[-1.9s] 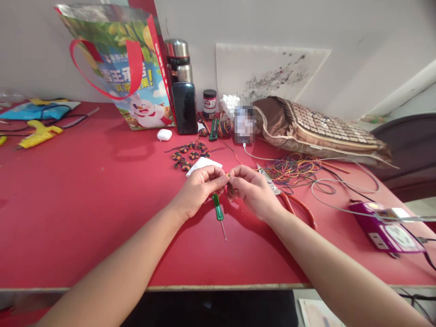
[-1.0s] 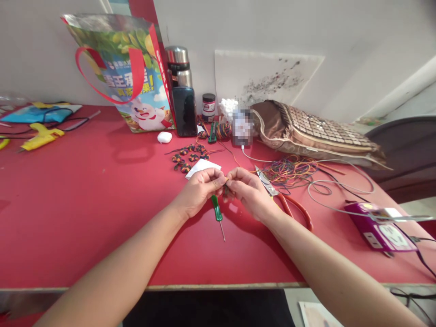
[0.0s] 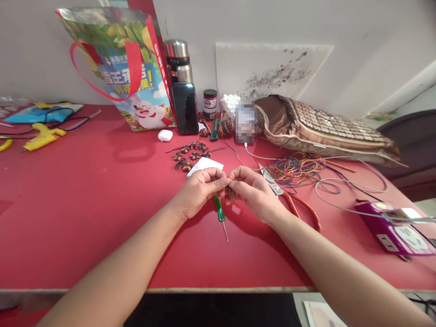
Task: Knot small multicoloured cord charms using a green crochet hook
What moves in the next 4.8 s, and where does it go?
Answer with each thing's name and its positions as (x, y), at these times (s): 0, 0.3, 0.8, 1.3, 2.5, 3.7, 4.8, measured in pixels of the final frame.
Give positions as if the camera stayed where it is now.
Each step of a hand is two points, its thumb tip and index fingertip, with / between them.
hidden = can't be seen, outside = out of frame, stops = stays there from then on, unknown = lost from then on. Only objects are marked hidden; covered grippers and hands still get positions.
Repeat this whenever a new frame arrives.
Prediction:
small multicoloured knotted cord charm: (229, 184) (229, 187) (232, 175) (232, 180) (233, 192) (225, 182) (230, 195)
left hand: (236, 179)/(225, 185) (239, 181)/(227, 189) (236, 176)/(224, 180) (238, 180)/(226, 176) (243, 191)/(232, 189) (230, 178)/(224, 179) (237, 195)/(228, 196)
right hand: (226, 183)/(231, 184) (225, 187)/(231, 186) (244, 170)/(245, 170) (236, 179)/(237, 177) (234, 178)/(237, 176) (236, 175)/(239, 180) (234, 173)/(243, 184)

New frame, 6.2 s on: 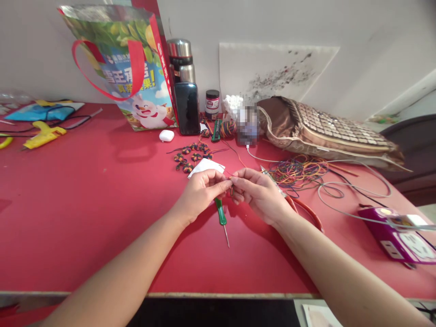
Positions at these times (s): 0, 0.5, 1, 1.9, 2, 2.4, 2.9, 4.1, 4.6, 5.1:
right hand: (230, 178)/(235, 182) (228, 181)/(234, 184) (231, 182)/(236, 185) (244, 166)/(243, 182) (242, 166)/(253, 187) (243, 169)/(265, 189) (237, 174)/(242, 181) (229, 187)/(235, 188) (229, 184)/(234, 185) (235, 178)/(239, 183)

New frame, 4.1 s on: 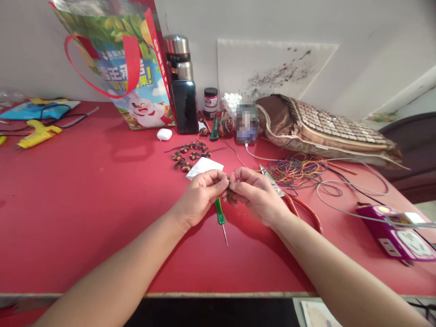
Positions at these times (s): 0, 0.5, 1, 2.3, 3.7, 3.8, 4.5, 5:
small multicoloured knotted cord charm: (230, 187) (229, 187) (229, 186) (238, 204) (237, 201) (236, 195) (238, 197) (254, 217)
left hand: (238, 179)/(227, 187) (237, 179)/(226, 187) (236, 179)/(226, 185) (243, 205)/(234, 207) (242, 201)/(236, 200) (240, 196)/(236, 193) (242, 196)/(237, 197) (256, 210)/(254, 220)
right hand: (227, 186)/(234, 187) (227, 183)/(232, 184) (233, 177)/(237, 182) (251, 152)/(262, 192) (255, 151)/(256, 188) (255, 149)/(249, 182) (257, 156)/(243, 163) (228, 181)/(236, 193)

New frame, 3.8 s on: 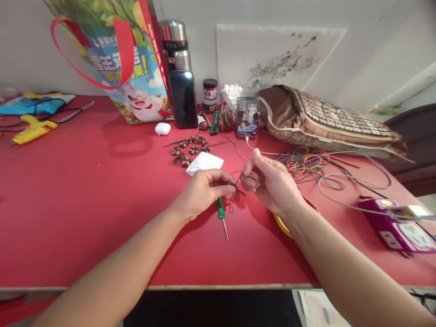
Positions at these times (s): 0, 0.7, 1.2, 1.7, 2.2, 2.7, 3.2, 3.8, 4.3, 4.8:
small multicoloured knotted cord charm: (236, 189) (238, 191) (255, 212) (239, 179) (232, 174) (232, 173) (232, 172) (231, 174) (234, 173) (236, 170)
left hand: (240, 191)/(236, 188) (242, 190)/(238, 191) (257, 204)/(255, 214) (246, 178)/(238, 181) (237, 170)/(228, 177) (234, 171)/(226, 176) (235, 169)/(224, 177) (235, 171)/(224, 176) (238, 176)/(231, 184) (236, 170)/(231, 183)
right hand: (256, 142)/(250, 176) (259, 148)/(243, 156) (228, 175)/(236, 187) (242, 153)/(228, 164) (234, 170)/(240, 176) (234, 172)/(239, 177) (231, 175)/(240, 180) (228, 175)/(236, 179) (233, 174)/(241, 180) (236, 172)/(243, 175)

